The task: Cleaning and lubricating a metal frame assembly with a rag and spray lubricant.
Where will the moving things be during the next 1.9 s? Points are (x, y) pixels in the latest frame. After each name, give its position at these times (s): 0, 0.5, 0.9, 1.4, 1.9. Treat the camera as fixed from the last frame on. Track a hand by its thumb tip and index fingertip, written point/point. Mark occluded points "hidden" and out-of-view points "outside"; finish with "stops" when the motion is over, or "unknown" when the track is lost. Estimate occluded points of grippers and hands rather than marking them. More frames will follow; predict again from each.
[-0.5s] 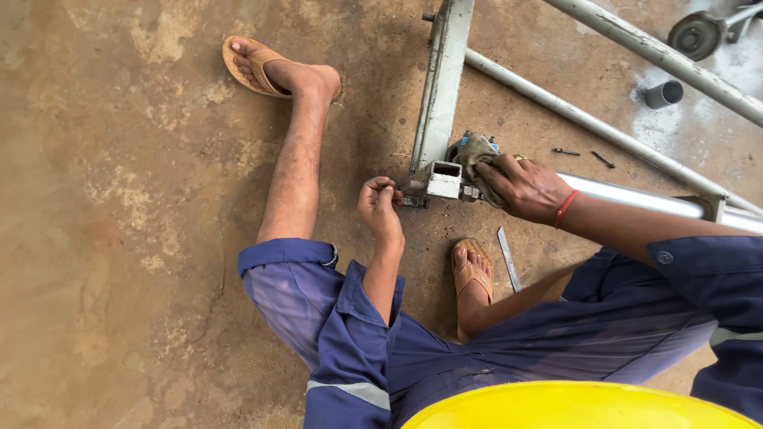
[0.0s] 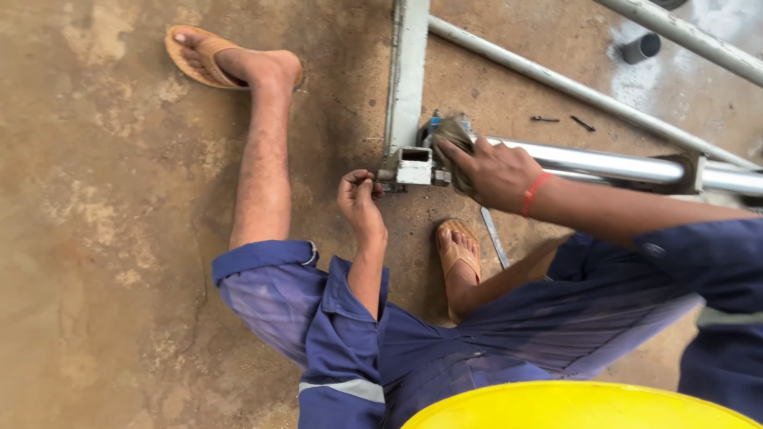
dirty olive-grey rag: (455, 150) (451, 152) (469, 168) (467, 165) (488, 162)
right hand: (468, 181)/(444, 136) (469, 200)/(436, 141) (486, 202)/(448, 163) (493, 196)/(453, 160) (507, 190)/(463, 157)

